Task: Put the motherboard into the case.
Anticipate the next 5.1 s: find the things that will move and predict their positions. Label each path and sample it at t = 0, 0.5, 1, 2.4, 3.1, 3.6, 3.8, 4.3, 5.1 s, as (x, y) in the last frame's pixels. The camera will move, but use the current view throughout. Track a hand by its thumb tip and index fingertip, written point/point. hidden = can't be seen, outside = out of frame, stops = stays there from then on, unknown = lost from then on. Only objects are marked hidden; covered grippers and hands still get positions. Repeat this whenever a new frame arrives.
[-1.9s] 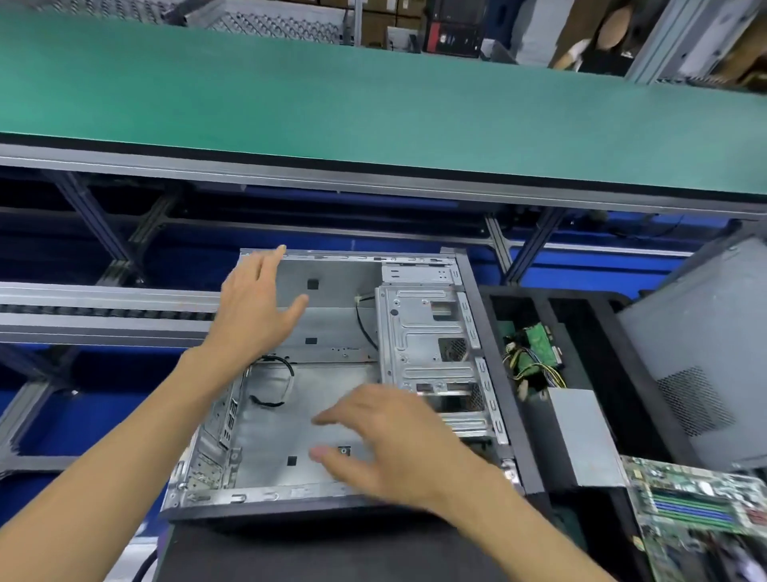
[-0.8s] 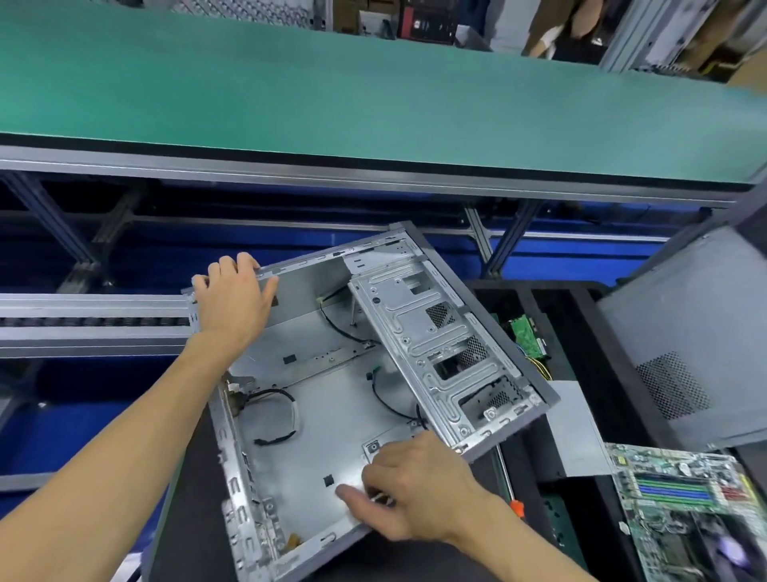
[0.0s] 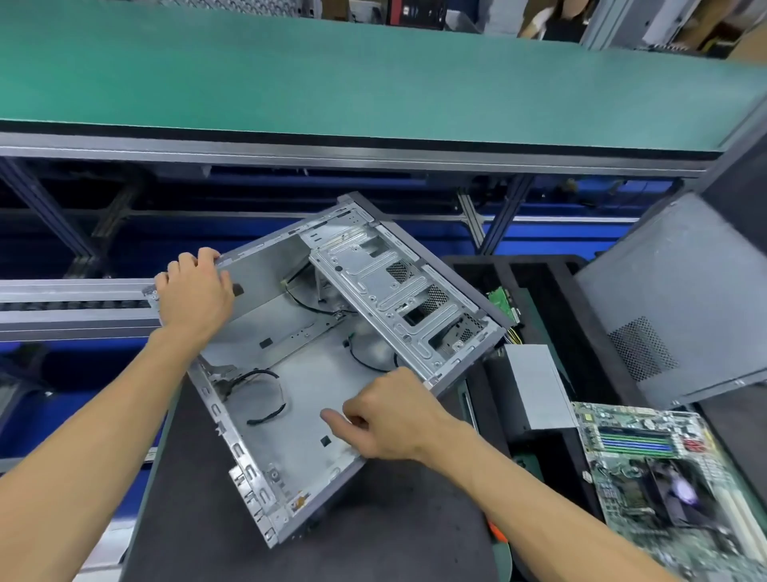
bunch of black cables with colored connectors: (366, 360) (366, 360) (366, 360) (400, 325) (374, 337) (340, 363) (341, 362) (354, 356) (349, 360)
left hand: (218, 274)/(206, 260) (193, 299)/(177, 298) (176, 358)/(146, 362) (380, 319)/(382, 321) (362, 319)/(370, 319) (361, 329)/(365, 342) (348, 339)/(352, 354) (335, 369)/(339, 378) (353, 335)/(361, 356)
right hand: (327, 407)/(380, 425) (370, 379)/(409, 409) (398, 337)/(424, 363) (398, 373)/(398, 370) (372, 330)/(388, 322) (328, 351)/(338, 377) (334, 344)/(345, 377) (366, 342)/(355, 345) (357, 334)/(350, 347)

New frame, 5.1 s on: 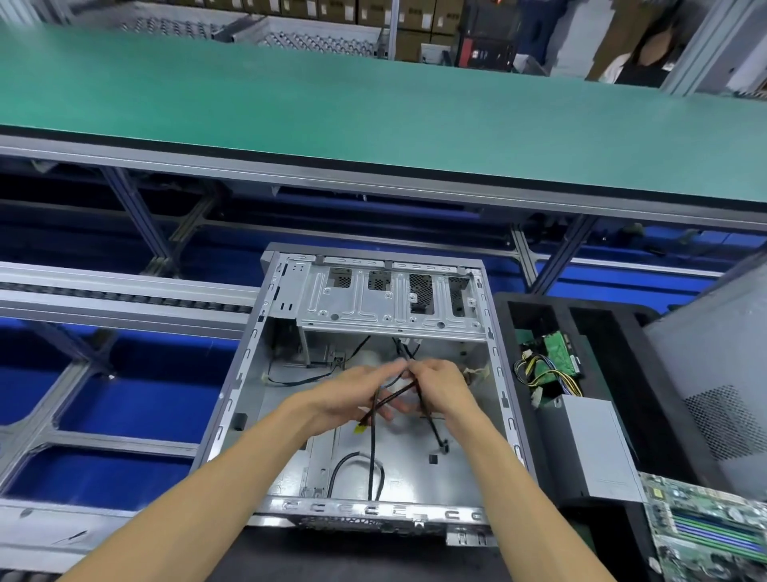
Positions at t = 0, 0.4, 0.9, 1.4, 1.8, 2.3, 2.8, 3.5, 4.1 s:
bunch of black cables with colored connectors: (398, 386) (396, 377) (400, 386) (422, 395) (418, 385) (395, 382) (394, 390) (403, 361) (411, 352)
left hand: (407, 361)/(410, 385) (391, 346)/(400, 379) (392, 348)/(395, 373) (349, 382)/(354, 395) (367, 389)/(364, 410) (403, 327)/(426, 313) (464, 328)/(445, 349) (436, 439)/(442, 449) (444, 361)/(458, 353)
right hand: (408, 361)/(400, 373) (415, 352)/(407, 361) (389, 360)/(382, 370) (434, 378)/(436, 360) (430, 367)/(408, 357) (401, 378)/(392, 372) (410, 375)/(407, 367) (412, 362)/(404, 348) (429, 358)/(418, 356)

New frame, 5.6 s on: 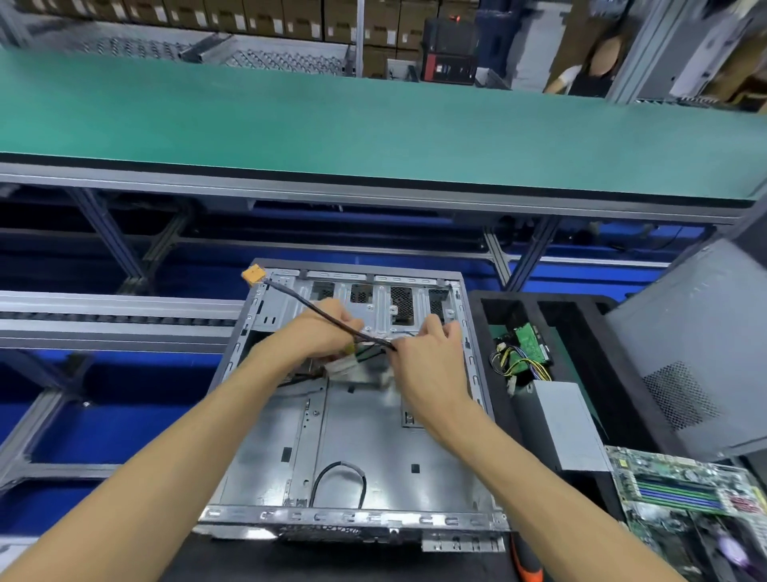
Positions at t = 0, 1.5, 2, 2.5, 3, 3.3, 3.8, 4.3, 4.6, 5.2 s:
green motherboard with CPU fan: (695, 523) (695, 523) (695, 523) (695, 523) (695, 523) (695, 523) (695, 523) (695, 523) (695, 523) outside
bunch of black cables with colored connectors: (374, 342) (407, 316) (413, 317) (403, 324) (398, 323) (400, 323) (397, 328) (397, 328) (395, 319) (395, 319)
left hand: (356, 324)/(346, 348) (371, 349)/(371, 376) (374, 344)/(357, 362) (375, 338)/(360, 353) (365, 313)/(368, 321) (354, 281)/(371, 277) (349, 300)/(368, 285) (372, 278)/(394, 273) (485, 322)/(497, 322) (685, 475)/(673, 495)
right hand: (403, 350)/(399, 355) (404, 326)/(405, 338) (421, 308)/(423, 301) (416, 313)/(409, 322) (409, 294)/(404, 298) (411, 298)/(405, 304) (410, 307)/(404, 313) (448, 307)/(443, 309) (541, 332)/(532, 331) outside

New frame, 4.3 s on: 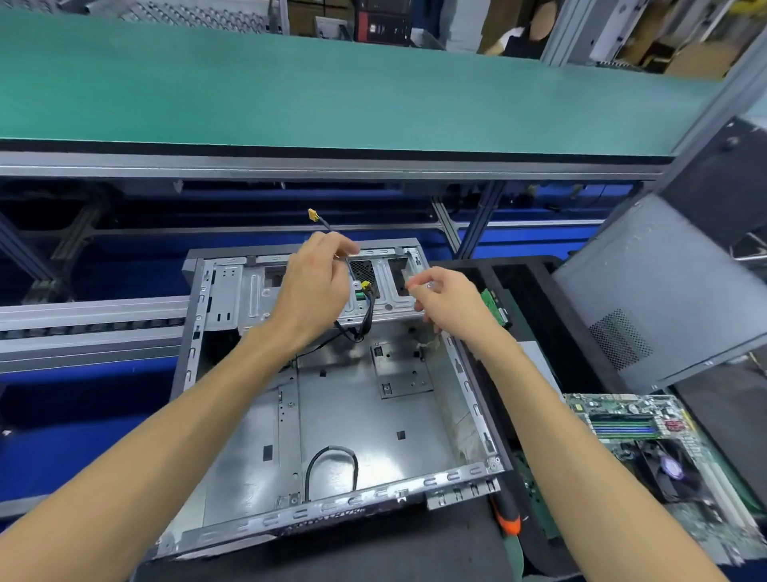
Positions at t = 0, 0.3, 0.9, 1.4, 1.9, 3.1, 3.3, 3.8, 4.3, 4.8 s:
green motherboard with CPU fan: (657, 466) (657, 466) outside outside outside outside outside outside (360, 580) (350, 548)
left hand: (333, 260)/(355, 252) (454, 295)/(465, 293) (636, 413)/(627, 432) (663, 462)/(582, 460) (667, 448)/(592, 453) (757, 411)/(577, 397) (683, 388)/(508, 374) (367, 399)/(279, 368) (317, 404)/(270, 389) (325, 408)/(283, 401)
right hand: (414, 283)/(408, 285) (506, 299)/(498, 298) (728, 423)/(728, 417) (705, 464)/(723, 484) (728, 452)/(717, 467) (750, 390)/outside (696, 365)/(752, 394) (457, 373)/(490, 402) (417, 372)/(445, 392) (433, 395)/(446, 414)

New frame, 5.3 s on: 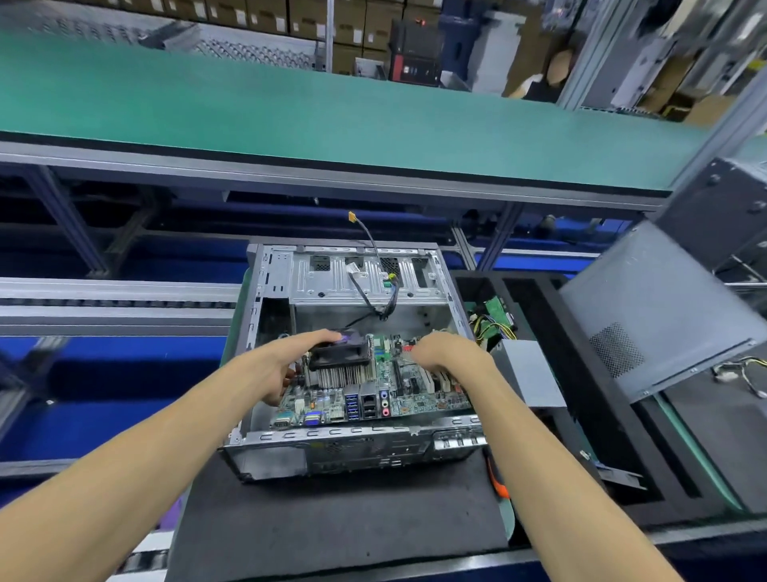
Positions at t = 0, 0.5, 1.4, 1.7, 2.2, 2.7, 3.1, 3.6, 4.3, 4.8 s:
green motherboard with CPU fan: (366, 384) (367, 387) (375, 377) (374, 380) (375, 381) (373, 381) (372, 382) (376, 379) (374, 366) (372, 362)
left hand: (352, 332)/(311, 351) (355, 344)/(324, 354) (366, 347)/(343, 362) (368, 353)/(340, 365) (363, 351)/(328, 362) (364, 350)/(329, 363) (363, 351)/(328, 361) (364, 352)/(332, 361) (366, 336)/(341, 350) (366, 330)/(339, 344)
right hand: (433, 351)/(432, 359) (407, 364)/(418, 362) (414, 358)/(412, 355) (407, 363)/(410, 359) (378, 328)/(383, 332) (374, 330)/(377, 317) (401, 347)/(414, 341) (419, 364)/(414, 374) (403, 344)/(412, 353) (395, 346)/(405, 352)

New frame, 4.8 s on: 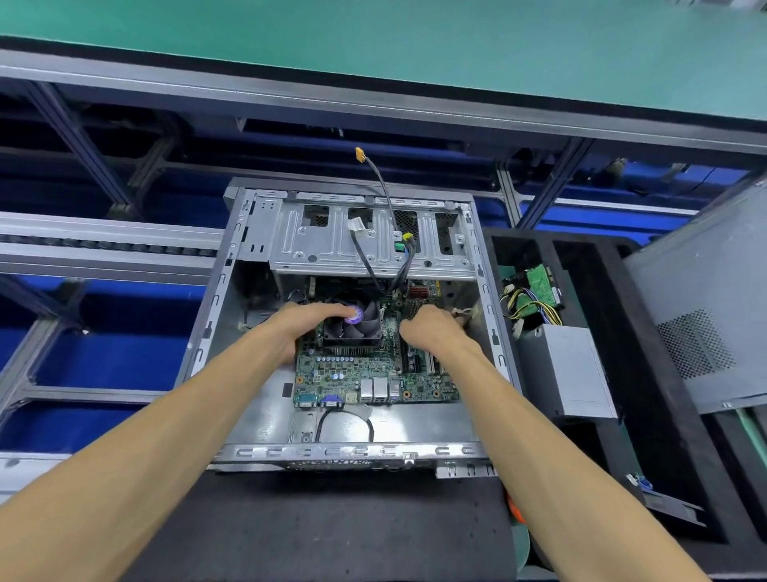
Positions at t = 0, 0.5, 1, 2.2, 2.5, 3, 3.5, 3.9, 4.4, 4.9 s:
short black looped cable: (344, 410) (344, 410) (344, 413) (301, 412) (301, 413) (289, 413) stops
left hand: (366, 308)/(338, 316) (359, 312)/(308, 335) (324, 427)/(319, 413) (332, 364)/(335, 370) (337, 371)/(345, 368) (303, 372)/(310, 375) (318, 380)/(322, 379) (319, 383)/(320, 384) stops
right hand: (405, 324)/(418, 332) (386, 338)/(404, 350) (376, 412)/(380, 377) (387, 402)/(389, 384) stops

